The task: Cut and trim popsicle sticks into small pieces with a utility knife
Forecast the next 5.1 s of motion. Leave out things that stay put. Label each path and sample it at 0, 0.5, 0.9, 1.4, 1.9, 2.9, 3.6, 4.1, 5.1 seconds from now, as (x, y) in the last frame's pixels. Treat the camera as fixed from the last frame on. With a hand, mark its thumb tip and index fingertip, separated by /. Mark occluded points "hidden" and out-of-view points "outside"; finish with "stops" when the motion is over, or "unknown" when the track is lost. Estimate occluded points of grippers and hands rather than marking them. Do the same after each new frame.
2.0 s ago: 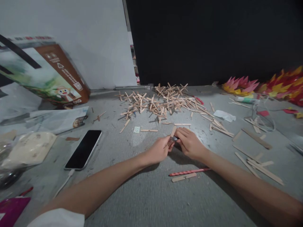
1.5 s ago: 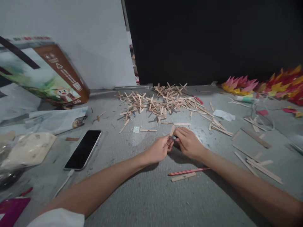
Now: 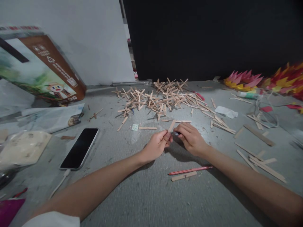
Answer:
wooden popsicle stick: (171, 127) (172, 129) (173, 131) stops
left hand: (172, 132)/(170, 142) (172, 134)/(169, 145) (175, 138)/(170, 148) (171, 142)/(168, 149) (170, 143)/(167, 149) (172, 146)/(172, 150) (172, 145)/(168, 149) stops
right hand: (178, 136)/(173, 135) (178, 136)/(173, 137) (177, 137)/(175, 140) stops

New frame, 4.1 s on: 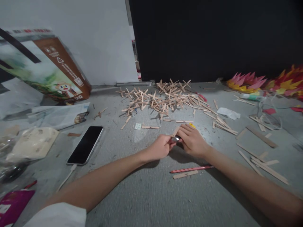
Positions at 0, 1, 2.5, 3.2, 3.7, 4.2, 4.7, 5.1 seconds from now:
yellow utility knife: (180, 137) (180, 137) (178, 136) (182, 134) (187, 134) (187, 130) (188, 129) (190, 127)
wooden popsicle stick: (174, 133) (174, 132) (173, 131) (171, 126) (173, 127) (175, 129) stops
left hand: (175, 145)/(173, 148) (175, 144)/(171, 148) (176, 141)/(170, 146) (176, 132)/(170, 142) (175, 132)/(173, 135) (174, 130)/(172, 137) (173, 130)/(172, 137) (175, 132)/(172, 136)
right hand: (178, 138)/(177, 141) (178, 137)/(179, 141) (178, 136)/(176, 139) (177, 138)/(174, 132) (175, 132)/(175, 133) (176, 127)/(179, 133) (175, 127)/(179, 133) (177, 125)/(182, 131)

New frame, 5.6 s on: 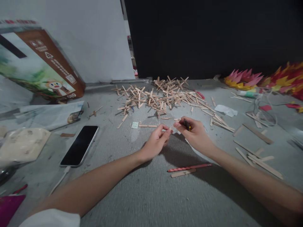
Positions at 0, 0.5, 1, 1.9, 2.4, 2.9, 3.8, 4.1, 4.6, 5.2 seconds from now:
yellow utility knife: (187, 125) (184, 134) (186, 136) (186, 134) (182, 129) (180, 130) (186, 124) (184, 123) (226, 126) (245, 127)
wooden popsicle stick: (173, 127) (172, 124) (172, 124) (173, 126) (170, 132) (168, 132) (171, 129) (172, 132) stops
left hand: (172, 130)/(169, 134) (170, 129)/(168, 132) (170, 129)/(168, 133) (170, 129)/(168, 134) (172, 130)/(168, 135) (169, 139)/(168, 135) (171, 129)/(168, 134) (160, 126)/(160, 123) (159, 128)/(160, 124) (162, 129)/(164, 127)
right hand: (175, 122)/(181, 130) (178, 131)/(168, 128) (179, 132)/(172, 132) (178, 131)/(172, 131) (179, 130)/(173, 132) (177, 131)/(173, 134) (174, 122)/(181, 129) (178, 122)/(180, 126) (222, 124)/(225, 127) (222, 122)/(226, 128)

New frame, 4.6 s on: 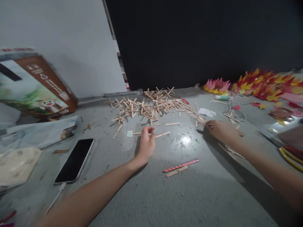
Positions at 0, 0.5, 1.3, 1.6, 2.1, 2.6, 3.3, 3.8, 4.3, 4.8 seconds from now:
yellow utility knife: (209, 126) (221, 125) (194, 133) (213, 127) (215, 126) (202, 148) (186, 129) (175, 127) (168, 126) (169, 123)
short popsicle stick piece: hidden hidden (170, 137) (166, 137) (186, 131) (187, 154) (172, 153) hidden hidden hidden
left hand: (152, 134)/(153, 130) (155, 134)/(157, 132) (164, 135)/(163, 138) (164, 134)/(161, 139) (186, 128)/(185, 130) (185, 146)/(189, 147) (167, 156)/(173, 155) (165, 158)/(168, 158) (165, 157)/(169, 154) (164, 158)/(170, 151)
right hand: (205, 125)/(209, 127) (203, 123)/(208, 127) (189, 132)/(188, 131) (208, 126)/(210, 128) (212, 125)/(211, 126) (193, 151)/(195, 155) (181, 129)/(180, 127) (178, 126)/(173, 128) (165, 128)/(164, 129) (166, 129)/(167, 129)

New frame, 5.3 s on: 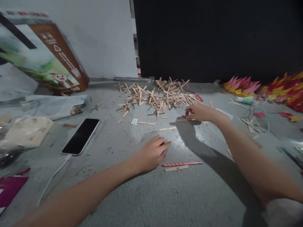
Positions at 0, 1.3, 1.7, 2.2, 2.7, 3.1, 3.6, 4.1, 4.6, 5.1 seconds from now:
yellow utility knife: (190, 112) (181, 105) (177, 109) (199, 145) (196, 148) (202, 150) (211, 158) stops
notched popsicle stick: (177, 168) (177, 168) (177, 168) (177, 168) (177, 168) (177, 168) (177, 168) (172, 162) (173, 167) (155, 147)
left hand: (166, 150)/(172, 145) (165, 146)/(170, 144) (165, 147)/(172, 145) (167, 149)/(172, 144) (167, 150)/(171, 141) (166, 147)/(168, 136) (167, 148)/(172, 137) (167, 148)/(171, 141) stops
right hand: (188, 117)/(188, 117) (175, 107)/(177, 108) (172, 111)/(175, 112) (193, 143)/(194, 145) (189, 148)/(187, 141) (197, 140)/(195, 136) (192, 155)/(189, 155) (182, 167)/(178, 166) (181, 163)/(178, 164) (151, 120)/(147, 116)

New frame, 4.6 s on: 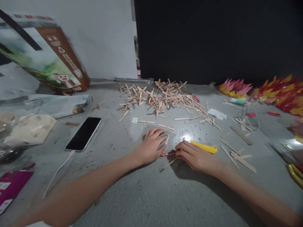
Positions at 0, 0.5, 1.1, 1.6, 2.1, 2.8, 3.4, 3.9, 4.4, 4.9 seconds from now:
red striped pencil: (173, 154) (173, 154) (180, 158) (184, 148) (182, 120) (186, 125) (186, 130) stops
notched popsicle stick: (170, 163) (154, 144) (137, 124) stops
short popsicle stick piece: (167, 139) (167, 139) (166, 144) (166, 138) (165, 135) stops
left hand: (166, 145)/(169, 137) (164, 145)/(169, 139) (168, 150)/(170, 139) (168, 143)/(169, 136) (168, 142)/(169, 131) (167, 143)/(168, 130) (168, 144)/(168, 131) (168, 144)/(169, 130) (167, 142)/(168, 127) (167, 143)/(167, 127)
right hand: (179, 157)/(175, 159) (150, 118)/(147, 114) (187, 154)/(184, 156) (188, 147)/(185, 148) (183, 124)/(180, 119) (173, 131)/(174, 133) (172, 135)/(172, 135) stops

